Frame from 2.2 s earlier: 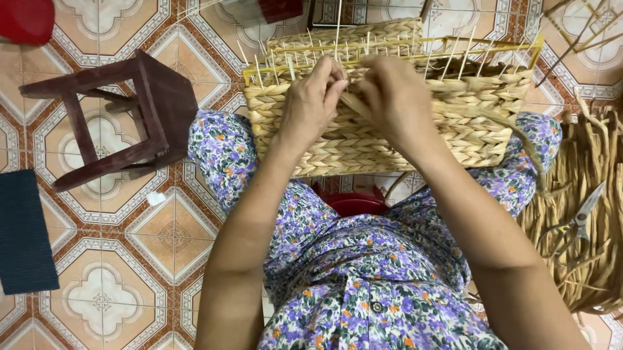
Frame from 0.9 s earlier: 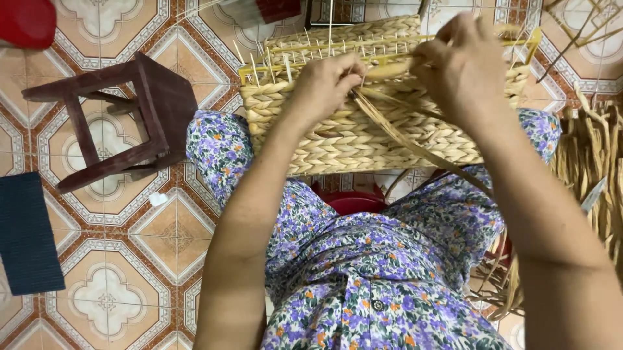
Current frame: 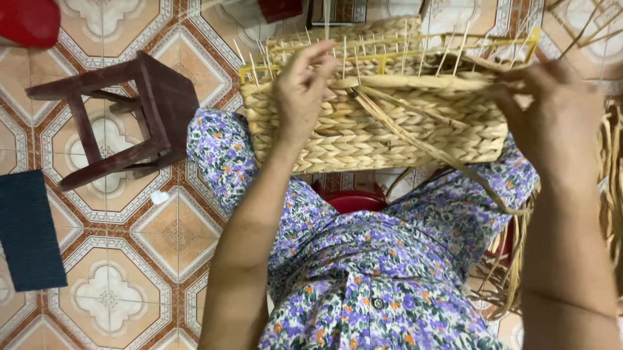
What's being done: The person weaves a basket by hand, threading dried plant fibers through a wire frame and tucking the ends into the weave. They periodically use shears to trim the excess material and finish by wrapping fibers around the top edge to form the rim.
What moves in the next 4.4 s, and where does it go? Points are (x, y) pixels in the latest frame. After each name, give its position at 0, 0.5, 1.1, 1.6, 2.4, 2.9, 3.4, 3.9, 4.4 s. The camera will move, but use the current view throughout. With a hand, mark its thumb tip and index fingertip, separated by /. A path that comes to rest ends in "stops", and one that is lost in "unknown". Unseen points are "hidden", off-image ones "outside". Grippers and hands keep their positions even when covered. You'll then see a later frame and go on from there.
dried fiber weaving strands: (438, 84) (400, 93) (377, 91) (406, 105) (406, 110) (415, 108) (419, 115) (417, 114) (410, 105)
left hand: (338, 70)/(340, 56) (368, 81)/(369, 65) (369, 105)/(361, 93) (366, 98)/(361, 79) (355, 89)/(350, 86) (356, 89)/(352, 84) (376, 93)/(371, 84) (377, 85)/(371, 84) (349, 105)/(349, 93)
right hand: (490, 94)/(512, 83) (409, 96)/(415, 93) (381, 84)/(370, 75) (374, 20)/(372, 20) (378, 77)/(366, 67) (449, 31)/(458, 15) (402, 55)/(402, 58) (404, 64)/(391, 63) (383, 33)/(388, 39)

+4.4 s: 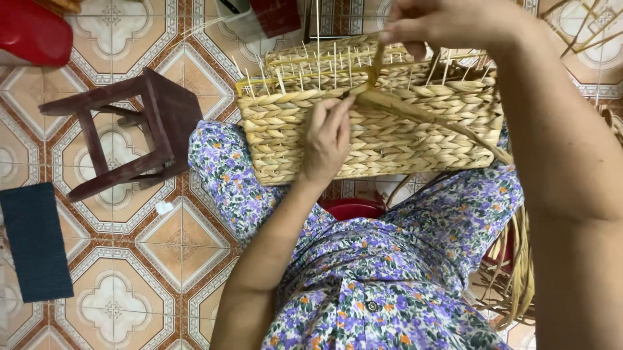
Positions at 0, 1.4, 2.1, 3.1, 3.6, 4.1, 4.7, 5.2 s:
woven basket on wire frame: (372, 121) (374, 125) (374, 123) (377, 123) (375, 123) (383, 127) (384, 126) (376, 124)
dried fiber weaving strands: (409, 109) (420, 115) (462, 47) (413, 89) (415, 92) (427, 82) (452, 96) (461, 105)
left hand: (348, 109)/(349, 98) (364, 100)/(391, 92) (378, 88)/(378, 84) (379, 85)/(391, 84) (388, 82)/(396, 76) (404, 91)/(401, 90) (406, 85)/(406, 92) (403, 79)/(411, 71)
right hand: (380, 40)/(386, 45) (451, 149)/(461, 123) (578, 166)/(565, 147) (413, 102)/(425, 83) (427, 105)/(439, 98) (438, 84)/(440, 81) (421, 102)/(427, 93) (523, 103)/(521, 107)

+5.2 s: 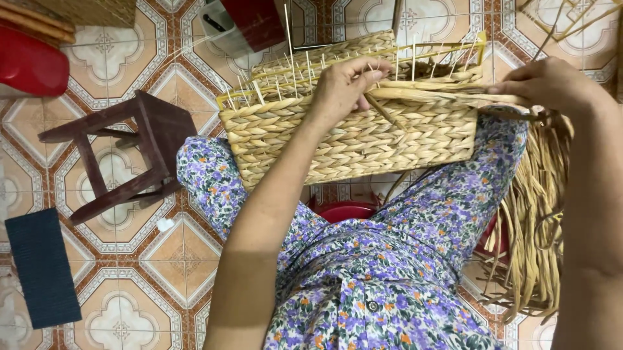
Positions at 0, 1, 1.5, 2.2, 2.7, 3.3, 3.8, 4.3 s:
woven basket on wire frame: (356, 121) (356, 127) (357, 127) (354, 127) (357, 131) (335, 120) (330, 117) (350, 121)
dried fiber weaving strands: (438, 95) (403, 82) (436, 53) (405, 99) (425, 102) (451, 49) (420, 83) (435, 92)
left hand: (377, 74)/(384, 66) (388, 84)/(387, 82) (379, 73)/(382, 72) (390, 72)/(398, 76) (397, 70)/(398, 73) (398, 76)/(394, 75) (401, 75)/(402, 80) (406, 65)/(411, 70)
right hand: (499, 88)/(498, 92) (401, 85)/(408, 74) (400, 78)/(398, 74) (406, 89)/(422, 80) (434, 120)/(440, 113) (423, 73)/(425, 71) (426, 86)/(429, 73) (459, 93)/(472, 86)

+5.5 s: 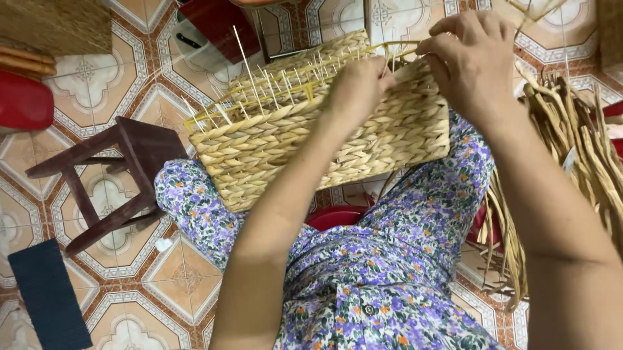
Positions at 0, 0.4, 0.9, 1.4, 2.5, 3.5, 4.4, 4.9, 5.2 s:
dried fiber weaving strands: (411, 66) (428, 48) (423, 76) (416, 79) (433, 53) (439, 73) (447, 62) (451, 68) (464, 73)
left hand: (393, 75)/(385, 84) (383, 73)/(385, 70) (401, 71)/(404, 70) (384, 69)/(386, 49) (408, 66)/(405, 71) (423, 77)/(421, 32) (426, 63)/(423, 62) (414, 51)/(410, 44) (431, 74)/(429, 33)
right hand: (423, 57)/(427, 56) (404, 72)/(404, 70) (440, 76)/(450, 64) (430, 99)/(446, 83) (434, 64)/(431, 67) (452, 90)/(458, 85) (451, 66)/(457, 47) (471, 64)/(479, 68) (479, 85)/(479, 83)

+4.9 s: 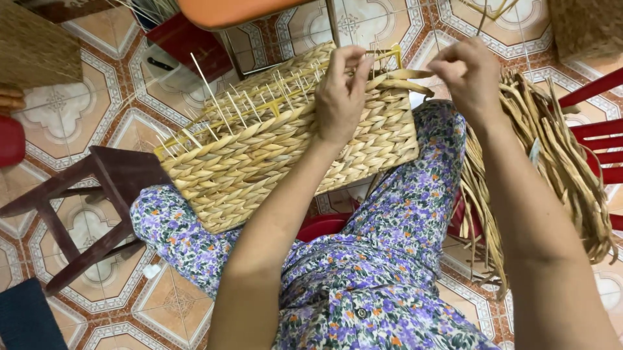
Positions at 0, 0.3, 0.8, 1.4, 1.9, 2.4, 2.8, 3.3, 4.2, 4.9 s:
woven basket on wire frame: (294, 134) (295, 136) (296, 131) (297, 134) (294, 134) (295, 133) (298, 131) (291, 130) (325, 132) (290, 167)
dried fiber weaving strands: (409, 76) (422, 79) (398, 73) (410, 50) (418, 61) (426, 63) (424, 67) (405, 56) (265, 58) (267, 139)
left hand: (371, 64)/(368, 57) (391, 83)/(384, 46) (401, 91)/(391, 83) (393, 78)/(389, 69) (353, 68)/(353, 49) (385, 81)/(393, 71) (389, 70)/(397, 56) (399, 51)/(391, 39) (229, 100)/(210, 97) (221, 188)/(211, 175)
right hand: (428, 71)/(436, 73) (437, 89)/(437, 87) (402, 64)/(394, 57) (403, 63)/(404, 57) (442, 48)/(437, 40) (476, 42)/(461, 42) (425, 81)/(421, 85) (394, 60)/(395, 53) (463, 63)/(470, 44) (414, 132)/(415, 116)

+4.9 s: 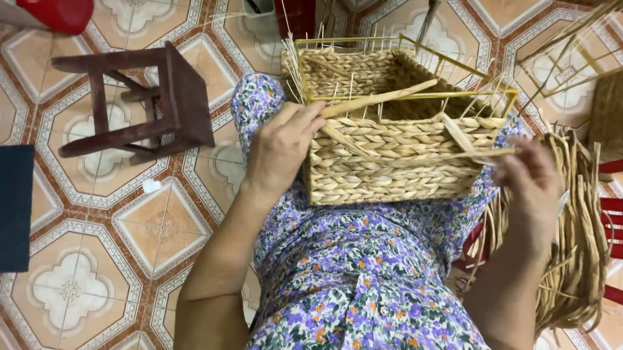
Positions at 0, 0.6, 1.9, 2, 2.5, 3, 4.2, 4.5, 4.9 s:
woven basket on wire frame: (401, 131) (399, 130) (397, 128) (395, 126) (386, 129) (397, 123) (395, 131) (398, 124) (396, 129)
dried fiber weaving strands: (380, 99) (334, 149) (362, 115) (357, 114) (361, 115) (396, 106) (375, 119) (392, 105) (380, 116)
left hand: (322, 123)/(322, 106) (314, 122)/(317, 116) (320, 102)/(328, 100) (320, 101)/(328, 99) (341, 110)/(337, 108) (340, 102)/(340, 105) (344, 115)/(342, 111) (352, 102)/(347, 105) (366, 110)/(369, 105)
right hand: (512, 155)/(520, 141) (369, 142)/(358, 129) (383, 131)/(403, 117) (369, 140)/(391, 120) (368, 128)/(373, 121) (344, 146)/(340, 141) (376, 115)/(370, 90) (348, 132)/(361, 127) (398, 121)/(416, 110)

